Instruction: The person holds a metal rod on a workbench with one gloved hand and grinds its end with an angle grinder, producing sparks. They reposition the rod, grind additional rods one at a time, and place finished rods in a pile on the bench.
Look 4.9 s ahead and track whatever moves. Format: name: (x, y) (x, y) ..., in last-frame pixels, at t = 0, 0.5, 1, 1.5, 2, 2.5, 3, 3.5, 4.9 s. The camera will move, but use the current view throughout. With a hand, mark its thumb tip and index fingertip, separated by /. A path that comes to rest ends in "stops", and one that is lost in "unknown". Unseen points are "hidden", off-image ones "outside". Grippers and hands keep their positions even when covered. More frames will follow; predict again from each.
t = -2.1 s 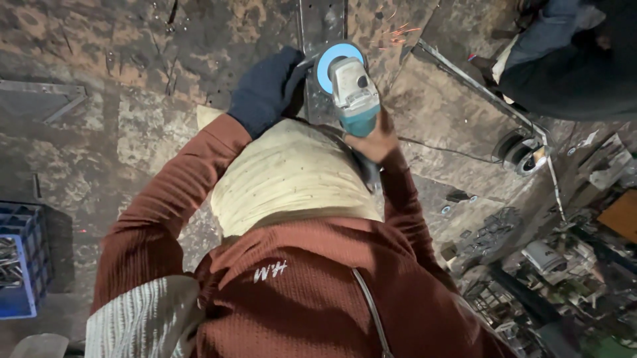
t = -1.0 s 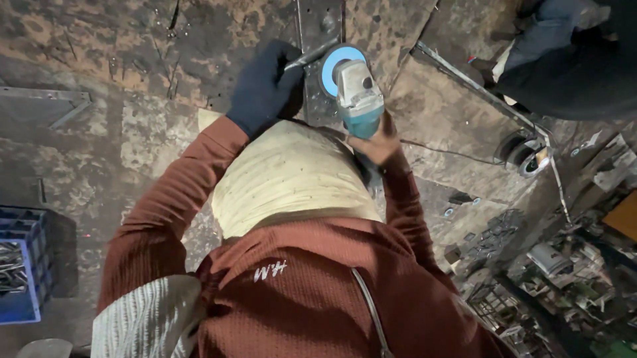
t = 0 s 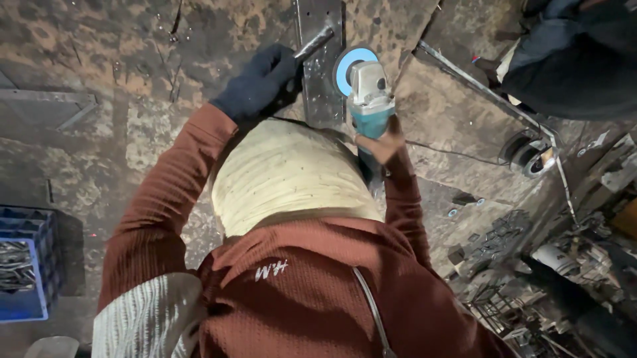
teal angle grinder with blue disc: (371, 107) (380, 111) (375, 113) (375, 118) (381, 108) (372, 95) (369, 94) (378, 86) (368, 93)
metal rod: (311, 47) (282, 41) (245, 62) (307, 66) (320, 73) (319, 73) (318, 75) (320, 72) (315, 75)
left hand: (297, 62)/(293, 72) (293, 66)/(299, 42) (212, 63)/(221, 67) (281, 66)/(284, 65) (299, 82)/(303, 76) (307, 83)/(308, 76) (306, 86)/(303, 73) (306, 86)/(304, 77) (306, 85)/(307, 78)
right hand: (357, 139)/(368, 110) (363, 143)/(373, 116) (361, 145)/(368, 117) (360, 149)/(379, 119) (366, 140)/(386, 109) (361, 124)/(389, 87) (356, 124)/(371, 87) (358, 117)/(376, 86) (354, 118)/(371, 81)

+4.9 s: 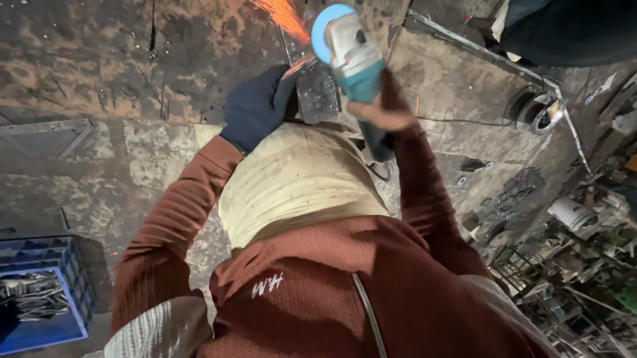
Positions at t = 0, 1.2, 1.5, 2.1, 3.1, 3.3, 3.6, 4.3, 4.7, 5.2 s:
teal angle grinder with blue disc: (359, 74) (370, 69) (371, 75) (376, 81) (352, 80) (379, 64) (382, 69) (374, 64) (371, 57) (361, 60)
metal rod: (300, 66) (306, 64) (310, 65) (308, 56) (299, 68) (310, 58) (310, 56) (307, 57) stops
left hand: (291, 78)/(292, 70) (290, 76)/(292, 70) (294, 81)/(290, 66) (283, 72)/(283, 57) (289, 81)/(289, 60) (288, 80)/(290, 62) (283, 75)/(287, 65) (283, 75)/(289, 70) (280, 72)/(286, 85) (281, 71)/(287, 90)
right hand: (348, 103)/(361, 60) (354, 103)/(368, 64) (357, 106)/(371, 67) (363, 112)/(382, 84) (344, 115)/(357, 78) (361, 97)/(379, 62) (368, 101)/(385, 70) (364, 94)/(378, 65) (357, 89)/(382, 46) (347, 93)/(357, 55)

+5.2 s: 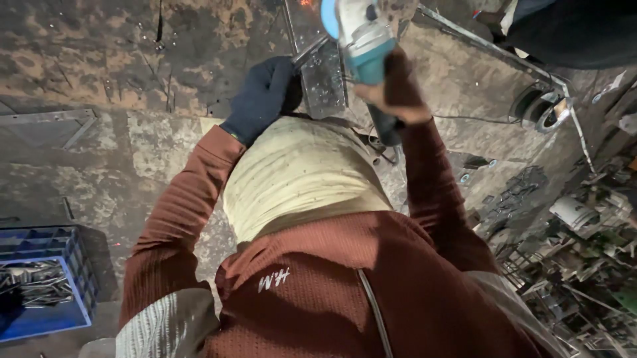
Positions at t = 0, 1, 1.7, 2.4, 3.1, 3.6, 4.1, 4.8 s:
teal angle grinder with blue disc: (368, 54) (358, 62) (367, 51) (371, 52) (385, 52) (393, 39) (375, 90) (354, 92)
left hand: (287, 63)/(293, 83) (291, 67)/(294, 61) (288, 66)/(289, 93) (290, 67)/(295, 72) (289, 64)/(295, 84) (289, 67)/(292, 60) (284, 56)/(284, 48) (281, 59)/(283, 48)
right hand: (353, 87)/(365, 48) (352, 95)/(372, 39) (361, 84)/(387, 41) (357, 94)/(365, 53) (377, 85)/(399, 56) (380, 78)/(385, 47) (367, 120)/(363, 107) (348, 125)/(352, 89)

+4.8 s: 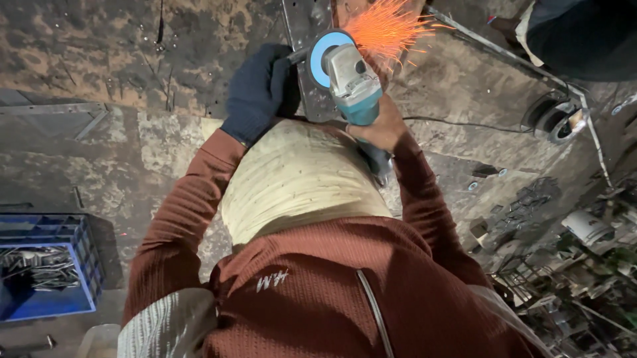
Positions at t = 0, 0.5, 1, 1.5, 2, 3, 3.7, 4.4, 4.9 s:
teal angle grinder with blue disc: (356, 95) (358, 97) (362, 93) (357, 87) (357, 91) (358, 89) (361, 95) (356, 89) (377, 85)
metal rod: (301, 55) (306, 43) (303, 45) (295, 46) (296, 52) (296, 51) (302, 44) (298, 44) (294, 9)
left hand: (283, 61)/(285, 50) (275, 45)/(285, 67) (286, 58)/(282, 40) (281, 56)/(283, 45) (276, 48)/(284, 49) (282, 61)/(279, 53) (275, 48)/(285, 52) (273, 54)/(275, 56) (257, 49)/(259, 37)
right hand: (349, 128)/(355, 92) (350, 131)/(353, 98) (357, 129)/(374, 92) (349, 124)/(353, 89) (349, 127)/(353, 94) (348, 125)/(353, 91) (353, 132)/(355, 95) (346, 125)/(350, 95) (366, 121)/(384, 80)

